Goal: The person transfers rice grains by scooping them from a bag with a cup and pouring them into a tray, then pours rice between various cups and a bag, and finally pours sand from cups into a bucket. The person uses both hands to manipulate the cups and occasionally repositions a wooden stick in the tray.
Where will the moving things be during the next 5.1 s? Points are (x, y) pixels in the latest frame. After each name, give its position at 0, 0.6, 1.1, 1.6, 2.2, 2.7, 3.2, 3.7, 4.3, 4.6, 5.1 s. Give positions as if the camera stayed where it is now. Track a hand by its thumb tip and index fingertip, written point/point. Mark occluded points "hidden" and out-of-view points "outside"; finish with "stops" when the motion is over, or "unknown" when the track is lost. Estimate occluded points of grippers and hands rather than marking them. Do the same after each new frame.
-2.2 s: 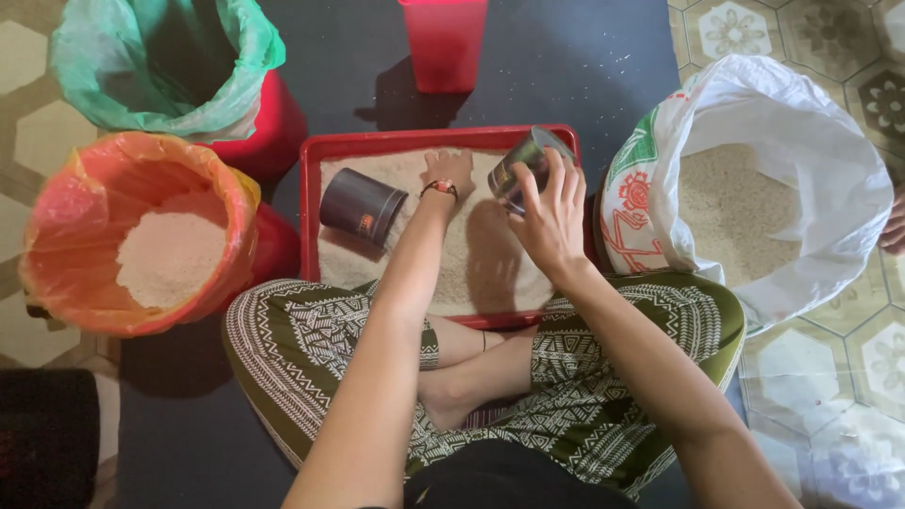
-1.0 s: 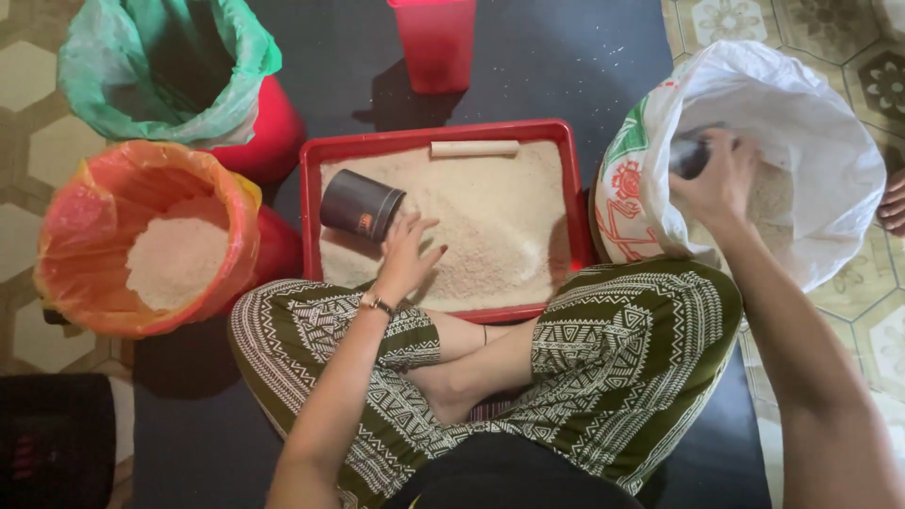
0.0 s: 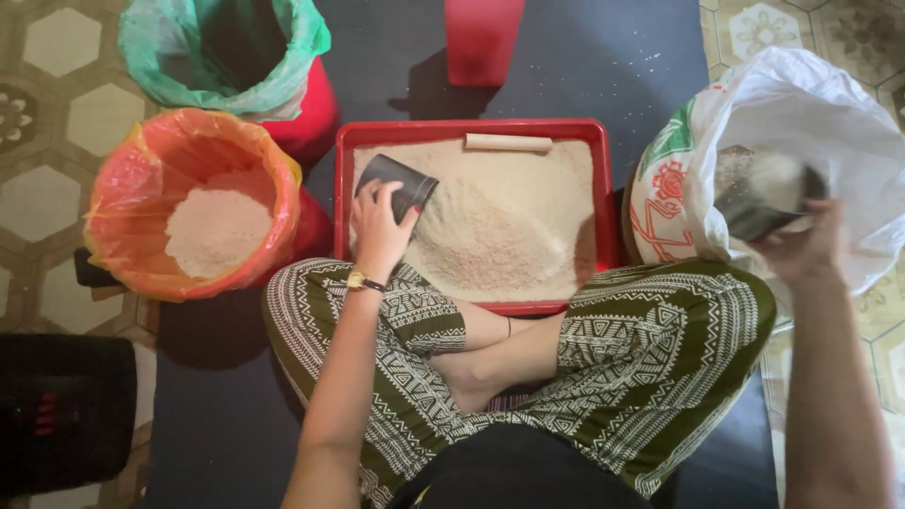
large dark grey cup: (397, 188) (396, 188) (403, 172) (381, 163) (383, 174) (384, 171) (382, 175) (388, 173) (400, 156) (417, 154) (411, 167)
small steel measuring cup: (771, 195) (547, 178) (483, 161) (531, 110) (799, 193) (713, 216) (785, 143) (500, 172) (488, 156) (503, 145) (506, 169)
left hand: (418, 210)/(402, 185) (418, 221)/(381, 162) (422, 210)/(398, 154) (415, 197)/(366, 159) (411, 189)/(358, 165) (421, 190)/(374, 160) (413, 186)/(376, 162) (415, 181)/(355, 167) (430, 193)/(379, 151) (443, 197)/(420, 162) (420, 180)/(365, 157)
right hand: (815, 196)/(787, 194) (556, 175)/(571, 148) (483, 206)/(488, 158) (523, 157)/(528, 118) (763, 230)/(770, 196) (721, 203)/(718, 209) (869, 150)/(807, 118) (492, 182)/(521, 139) (482, 195)/(492, 150) (492, 191)/(498, 145) (503, 166)/(532, 146)

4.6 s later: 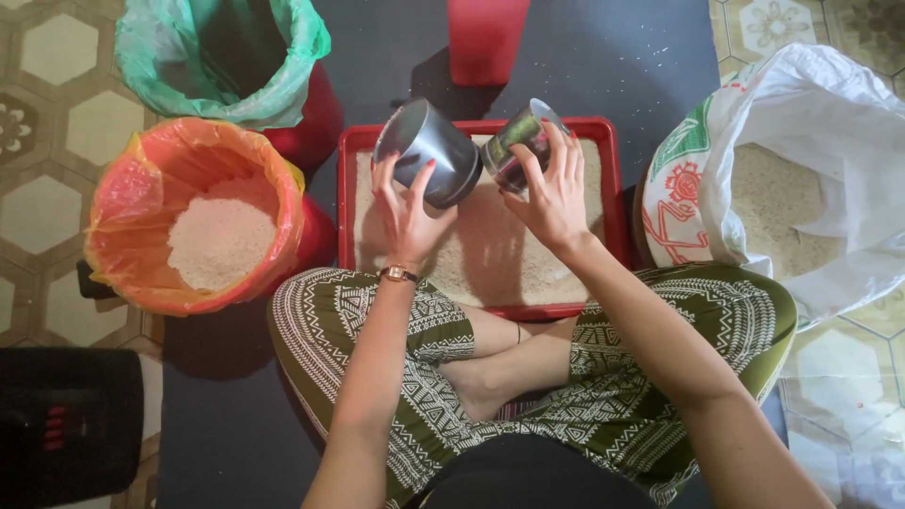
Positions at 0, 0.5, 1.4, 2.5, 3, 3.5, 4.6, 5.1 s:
large dark grey cup: (428, 153) (421, 167) (411, 170) (414, 153) (447, 149) (451, 140) (390, 172) (393, 174)
small steel measuring cup: (523, 144) (523, 169) (546, 170) (486, 192) stops
pale wooden stick: (482, 140) (482, 140) (482, 140) (482, 140) (482, 140) hidden (482, 180) (493, 198)
left hand: (455, 198)/(434, 162) (432, 180)/(375, 156) (452, 192)/(391, 159) (434, 175)/(361, 159) (476, 200)/(420, 163) (481, 201)/(439, 172) (407, 165)/(371, 157) (494, 223)/(489, 213)
right hand: (506, 191)/(514, 144) (517, 165)/(546, 144) (542, 189)/(549, 199) (486, 223)/(492, 221) (527, 172)/(529, 170) (522, 145)/(524, 137) (516, 189)/(510, 172) (545, 213)/(532, 204)

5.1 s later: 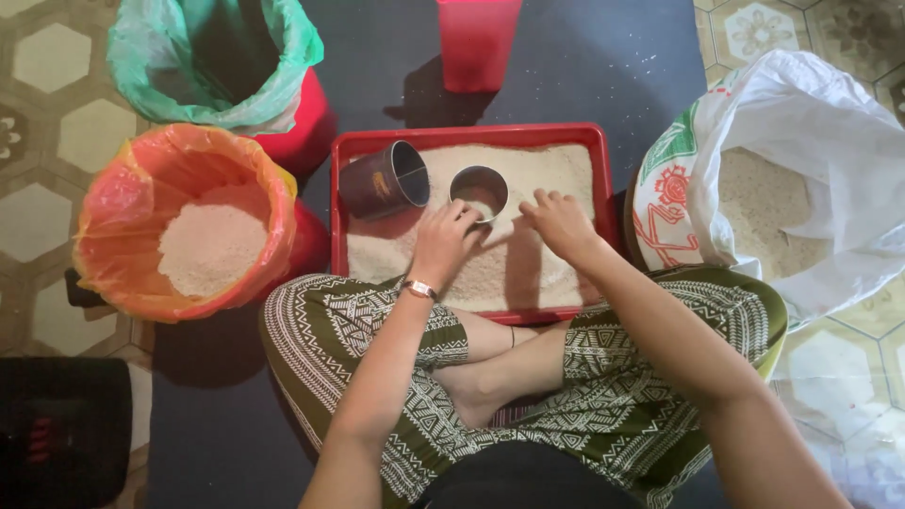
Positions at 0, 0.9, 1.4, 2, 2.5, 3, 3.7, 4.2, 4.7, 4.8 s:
large dark grey cup: (385, 181) (385, 181) (385, 181) (385, 181) (393, 177) (397, 177) (407, 184) (415, 166) (446, 161) (450, 160)
small steel measuring cup: (478, 195) (190, 182) (233, 157) (508, 218) (521, 206) (525, 181) (519, 171) (483, 196) stops
pale wooden stick: (487, 204) (501, 226) (506, 210) (540, 156) (540, 156) (540, 156) (540, 156) (540, 156) (532, 156) (531, 158)
left hand: (488, 230)/(483, 220) (145, 217)/(179, 224) (198, 208)/(216, 207) (503, 232)/(502, 230) (417, 184)/(352, 169) (436, 206)/(375, 156) (406, 189)/(348, 185) (440, 193)/(354, 161) (469, 213)/(428, 180) (471, 212)/(439, 182)
right hand: (539, 220)/(526, 210) (521, 218)/(512, 213) (523, 203)/(514, 194) (531, 238)/(522, 200) (518, 228)/(526, 228) (526, 195)/(529, 195) (521, 198)/(525, 200) (489, 228)/(487, 220) (540, 174)/(546, 151) (544, 177)/(549, 155)

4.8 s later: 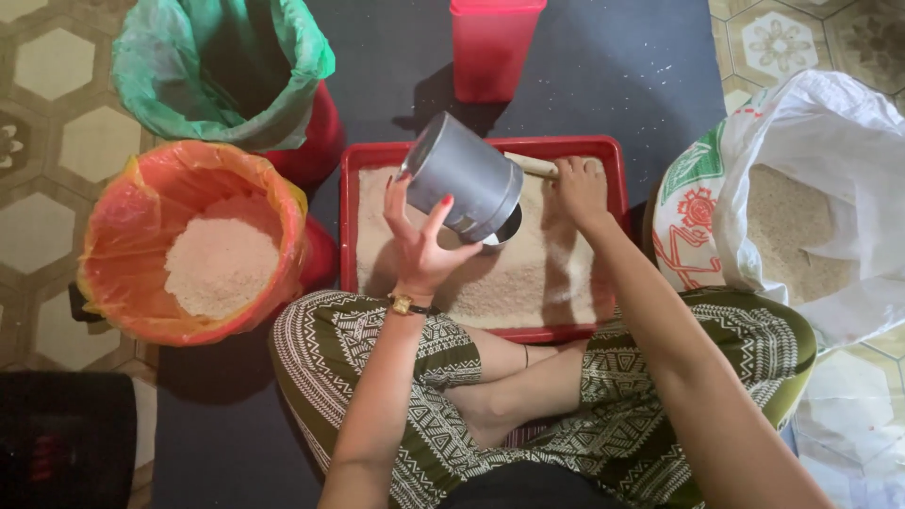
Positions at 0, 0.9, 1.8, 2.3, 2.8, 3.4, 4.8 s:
large dark grey cup: (462, 178) (394, 183) (389, 202) (389, 202) (389, 202) hidden (398, 194)
small steel measuring cup: (499, 226) (499, 226) (494, 223) (459, 194) (212, 192) (409, 191) (525, 218)
pale wooden stick: (542, 168) (517, 151) (540, 248) (533, 228) (532, 228) (535, 215) (552, 171)
left hand: (481, 227)/(450, 199) (420, 196)/(351, 175) (494, 247)/(495, 235) (463, 224)/(454, 228) (197, 235)/(208, 231) (372, 202)/(379, 210) (426, 204)/(354, 183)
right hand: (554, 188)/(559, 166) (547, 174)/(543, 151) (570, 234)/(556, 224) (530, 232)/(528, 227) (530, 233)/(529, 231) (534, 224)/(521, 210) (526, 237)/(526, 232)

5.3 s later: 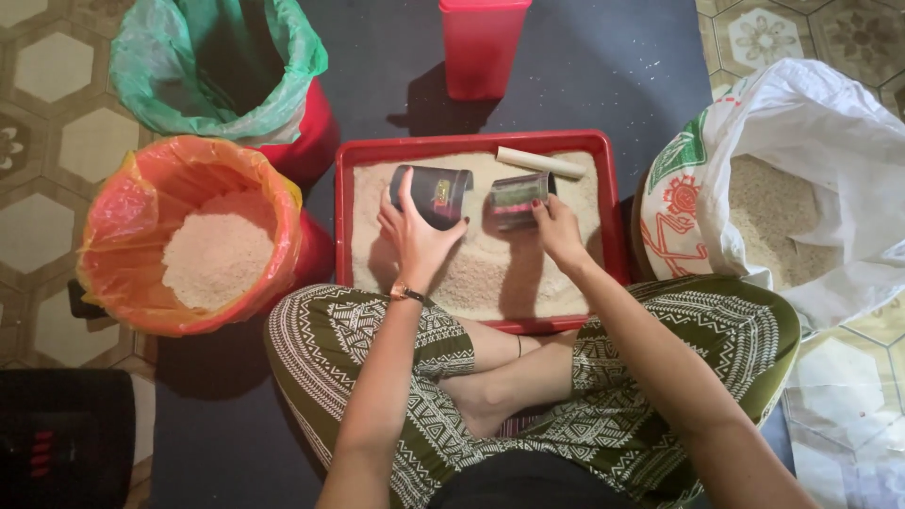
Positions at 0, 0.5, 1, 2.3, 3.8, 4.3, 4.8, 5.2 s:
large dark grey cup: (431, 195) (411, 183) (455, 181) (386, 191) (388, 193) (388, 193) (388, 193) (387, 185)
small steel measuring cup: (523, 199) (488, 210) (484, 217) (484, 217) (163, 195) (379, 158) (486, 195) (477, 208)
pale wooden stick: (540, 163) (540, 163) (531, 162) (475, 208) (500, 236) (498, 237) (503, 228) (503, 228)
left hand: (464, 222)/(406, 166) (401, 198)/(347, 182) (482, 236)/(453, 196) (404, 182)/(370, 176) (174, 244)/(198, 242) (362, 192)/(365, 201) (470, 215)/(466, 202) (414, 192)/(350, 184)
right hand: (536, 203)/(532, 206) (498, 244)/(487, 233) (540, 176)/(543, 158) (501, 209)/(500, 201) (520, 230)/(512, 229) (521, 229)/(510, 219) (502, 230)/(491, 219) (493, 240)/(485, 232)

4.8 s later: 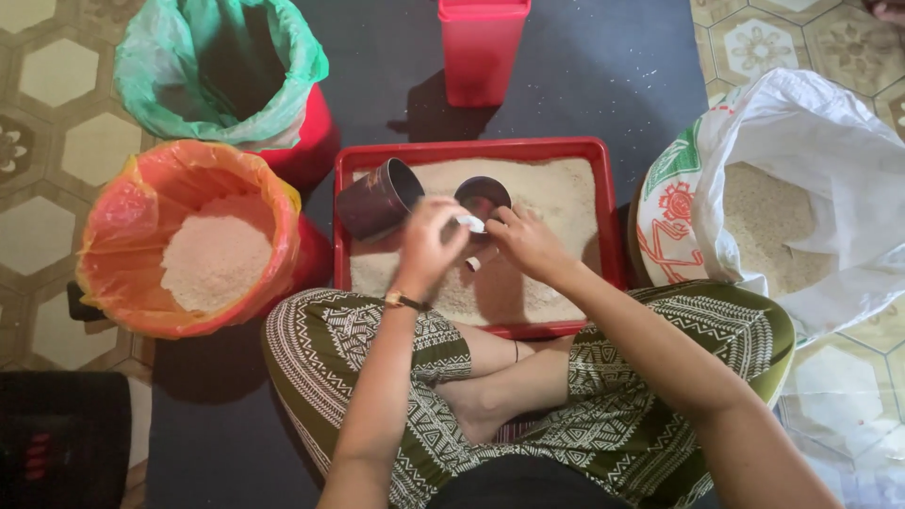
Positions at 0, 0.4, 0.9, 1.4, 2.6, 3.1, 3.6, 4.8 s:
large dark grey cup: (379, 199) (383, 195) (394, 186) (426, 193) (439, 170) (452, 175) (394, 160) (376, 201)
small steel measuring cup: (481, 206) (472, 218) (505, 185) (516, 187) (479, 207) stops
pale wooden stick: (481, 259) (481, 259) (481, 259) (481, 259) (481, 259) (491, 247) (498, 242) (468, 245)
left hand: (467, 224)/(463, 211) (412, 201)/(349, 193) (436, 215)/(385, 169) (453, 211)/(389, 176) (471, 223)/(426, 192) (477, 227)/(447, 195) (447, 204)/(373, 179) (429, 199)/(429, 190)
right hand: (499, 239)/(488, 228) (490, 249)/(483, 241) (513, 207)/(517, 213) (537, 190)/(530, 193) (521, 231)/(526, 209) (517, 239)/(509, 235) (526, 234)/(512, 225) (499, 242)/(493, 232)

